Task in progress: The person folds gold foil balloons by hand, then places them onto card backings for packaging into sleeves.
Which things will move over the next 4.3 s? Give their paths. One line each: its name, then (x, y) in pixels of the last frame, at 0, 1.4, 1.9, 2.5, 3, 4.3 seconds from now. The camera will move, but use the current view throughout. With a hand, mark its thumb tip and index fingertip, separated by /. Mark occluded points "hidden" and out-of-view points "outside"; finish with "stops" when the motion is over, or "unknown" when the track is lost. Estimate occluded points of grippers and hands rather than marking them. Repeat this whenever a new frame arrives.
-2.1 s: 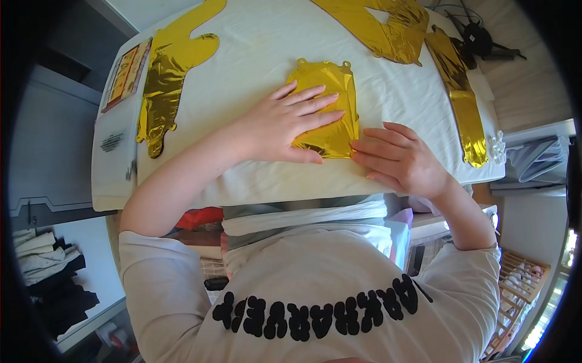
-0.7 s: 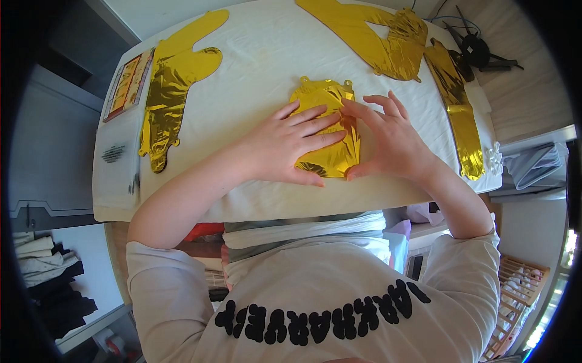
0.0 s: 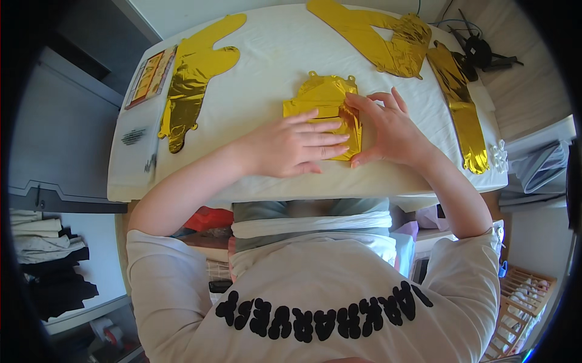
gold foil balloon: (326, 118) (338, 163) (326, 147) (339, 152) (339, 152) (330, 156)
left hand: (314, 175)/(346, 146) (308, 200)/(332, 176) (301, 117)/(295, 84) (335, 149)/(343, 101) (335, 153)/(344, 107) (330, 132)/(351, 110)

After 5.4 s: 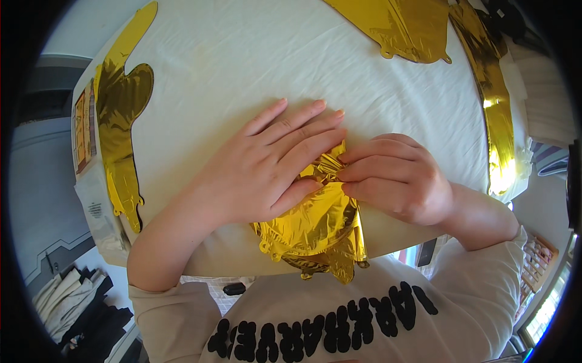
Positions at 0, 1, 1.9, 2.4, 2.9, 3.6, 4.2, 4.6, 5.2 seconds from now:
gold foil balloon: (314, 207) (314, 209) (313, 208) (309, 201) (306, 193) (319, 193) (317, 194) (334, 212) (336, 202)
left hand: (308, 184)/(336, 133) (314, 216)/(342, 126) (302, 234)/(343, 156) (290, 229)/(338, 146) (292, 187)/(344, 142) (309, 190)/(332, 146) (307, 191)/(330, 154) (337, 221)/(325, 165) (324, 201)/(354, 166)
right hand: (362, 195)/(353, 185) (364, 202)/(344, 195) (361, 200)/(344, 190) (361, 197)/(350, 189) (350, 182)/(348, 174) (339, 172)/(341, 157) (361, 191)/(350, 176) (355, 200)/(346, 176) (357, 187)/(373, 154)

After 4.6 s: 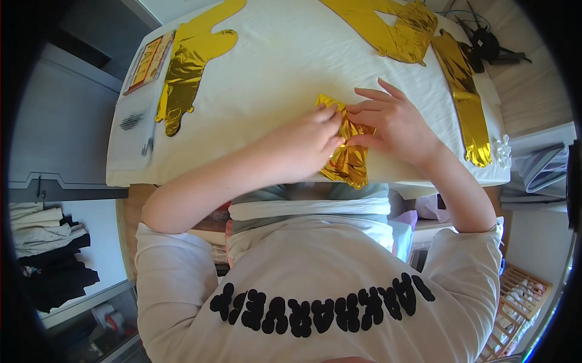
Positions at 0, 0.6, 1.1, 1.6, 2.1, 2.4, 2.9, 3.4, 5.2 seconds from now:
left hand: (344, 139)/(340, 106) (334, 144)/(359, 118) (340, 142)/(358, 115) unknown
right hand: (357, 141)/(353, 120) (359, 134)/(371, 107) (373, 171)/(360, 156) (370, 159)/(361, 152) (362, 131)/(357, 114) (360, 131)/(358, 105) (357, 126)/(357, 98) (357, 153)/(351, 137) (337, 140)/(343, 130)

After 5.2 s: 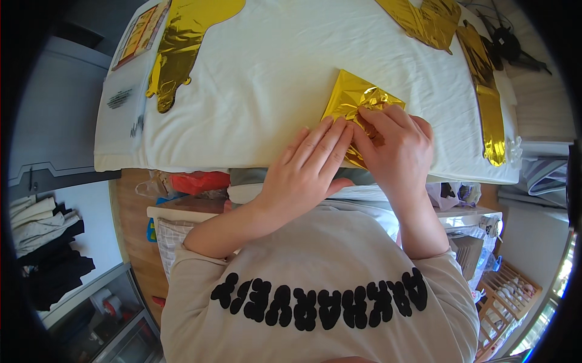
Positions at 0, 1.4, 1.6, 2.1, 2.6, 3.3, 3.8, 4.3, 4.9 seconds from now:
gold foil balloon: (361, 118) (337, 164) (335, 167) (333, 173) (339, 174) (422, 95) (426, 91) (425, 84) (466, 138)
printed card backing with gray reverse: (141, 34) (141, 34) (141, 34) (141, 34) (141, 34) (153, 28) (149, 25) outside (338, 71)
left hand: (349, 181)/(346, 132) (304, 189)/(307, 180) (299, 191)/(306, 185) (293, 201)/(304, 197) (300, 198)/(307, 196) (174, 19)/(166, 17) (156, 21)/(154, 23) unknown
right hand: (359, 122)/(367, 112) (359, 183)/(353, 175) (358, 183)/(351, 176) (355, 189)/(351, 184) (361, 195)/(357, 187) (446, 114)/(444, 99) (439, 106)/(437, 93) (443, 98)/(433, 93) (475, 160)/(474, 146)

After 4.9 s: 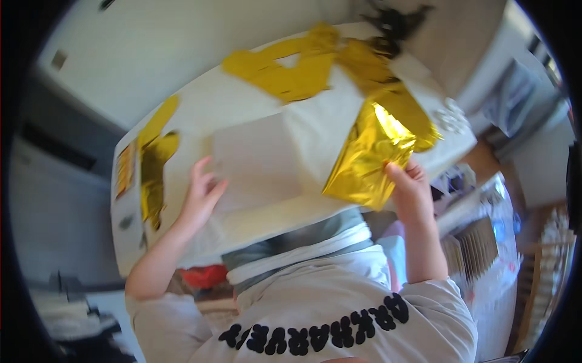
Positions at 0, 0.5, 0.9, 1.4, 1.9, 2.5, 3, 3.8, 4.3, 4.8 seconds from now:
gold foil balloon: (371, 154) (477, 206) (464, 207) (362, 171) (275, 179) (279, 187) (276, 189) (269, 194) (270, 194) (274, 193)
printed card backing with gray reverse: (256, 162) (264, 183) stops
small white ribbon roll: hidden (450, 117) (432, 119) (263, 182) hidden hidden hidden hidden hidden hidden
left hand: (226, 181)/(218, 163) (429, 129)/(435, 119) (425, 121)/(424, 114) (255, 190)/(251, 177) (253, 216)/(229, 163) (289, 212)/(275, 155) (289, 215)/(271, 158) (262, 222)/(258, 160) (268, 228)/(256, 165) (270, 234)/(281, 204)
right hand: (391, 166)/(384, 154) (481, 220)/(481, 207) (473, 220)/(472, 207) (378, 177)/(388, 147) (283, 174)/(292, 129) (291, 182)/(295, 129) (276, 204)/(268, 158) (274, 210)/(270, 162) (277, 214)/(271, 161) unknown

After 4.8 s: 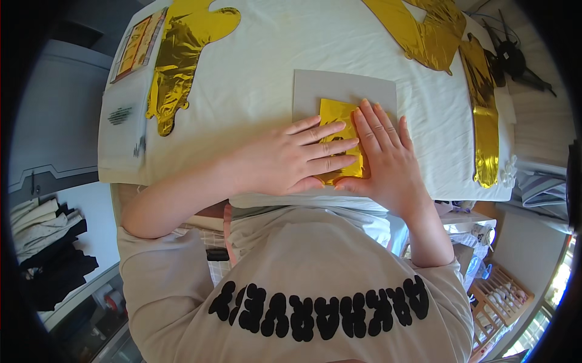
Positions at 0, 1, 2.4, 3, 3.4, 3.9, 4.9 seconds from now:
left hand: (322, 187)/(352, 160) (360, 169)/(361, 118) (348, 149)/(362, 100) (320, 171)/(333, 94) (317, 180)/(327, 92) (323, 177)/(330, 108) (123, 131)/(115, 120)

